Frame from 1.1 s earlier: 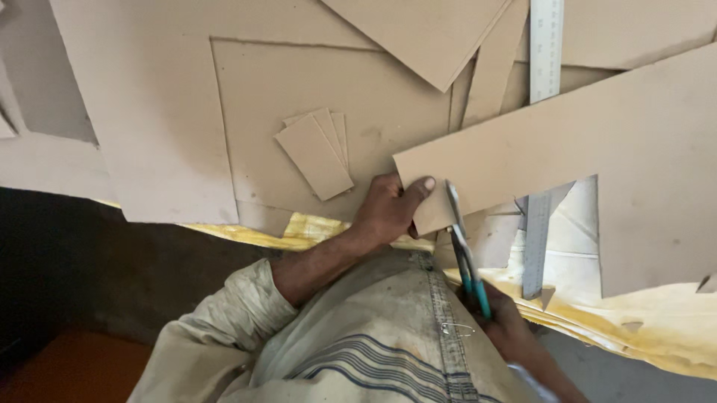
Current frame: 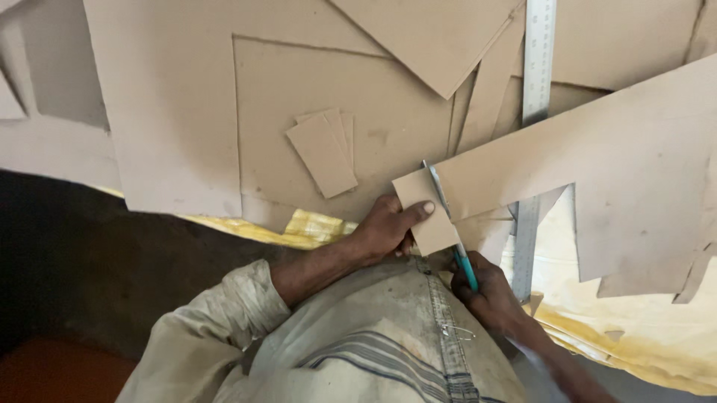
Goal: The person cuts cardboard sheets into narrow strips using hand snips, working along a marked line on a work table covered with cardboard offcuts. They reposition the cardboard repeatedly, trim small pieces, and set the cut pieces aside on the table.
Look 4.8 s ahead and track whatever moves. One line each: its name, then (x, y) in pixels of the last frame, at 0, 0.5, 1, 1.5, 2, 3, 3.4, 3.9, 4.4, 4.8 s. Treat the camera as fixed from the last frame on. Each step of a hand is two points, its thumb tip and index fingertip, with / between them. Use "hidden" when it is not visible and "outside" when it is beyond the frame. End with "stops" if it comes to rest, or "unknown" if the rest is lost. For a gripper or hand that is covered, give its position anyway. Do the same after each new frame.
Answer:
teal-handled metal snips: (453, 229) (475, 236) (492, 274) (444, 261) (444, 251) (450, 251) (458, 247) (459, 235) (453, 220) (454, 213)
large L-shaped cardboard sheet: (605, 151) (610, 147) (608, 155) (561, 162) (561, 163) (560, 166) (560, 161) (564, 166) stops
small rectangular cardboard piece: (426, 212) (312, 148) stops
small rectangular cardboard piece: hidden hidden hidden hidden hidden hidden hidden (423, 207) (420, 207) (361, 167)
left hand: (432, 205)/(431, 224) (313, 157)/(284, 172) (459, 198)/(447, 203) (405, 176)/(415, 167) (403, 173)/(415, 164) (421, 186)/(422, 180) (423, 191)/(425, 190) (426, 201)/(427, 205) (425, 202)/(426, 212) (371, 163)/(363, 162)
right hand: (463, 290)/(458, 283) (474, 310)/(460, 284) (477, 346)/(470, 328) (458, 341)/(446, 322) (457, 333)/(450, 325) (454, 318)/(444, 298) (459, 309)/(450, 294) (452, 299)/(451, 283) (448, 284)/(443, 265) (463, 284)/(454, 272)

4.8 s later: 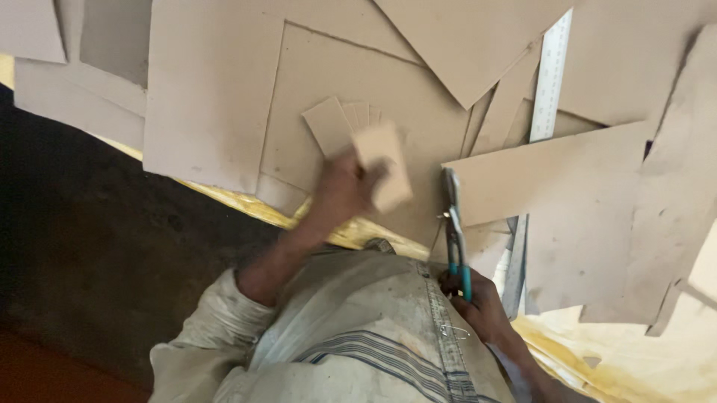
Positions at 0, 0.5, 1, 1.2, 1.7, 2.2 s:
teal-handled metal snips: (455, 229) (490, 288) (447, 276) (447, 279) (445, 268) (440, 265)
large L-shaped cardboard sheet: (566, 193) (567, 201) (544, 196) (553, 200) (543, 198) (544, 194)
small rectangular cardboard piece: (383, 166) (338, 146) stops
left hand: (389, 166)/(379, 166) (455, 212)/(444, 213) (430, 182)/(438, 183) (430, 183)/(438, 184) (430, 187)/(436, 189) (430, 189)/(436, 188)
right hand: (457, 299)/(449, 287) (472, 364)/(466, 326) (451, 363)/(439, 329) (453, 363)/(439, 322) (448, 349)/(439, 331) (441, 330)/(436, 318)

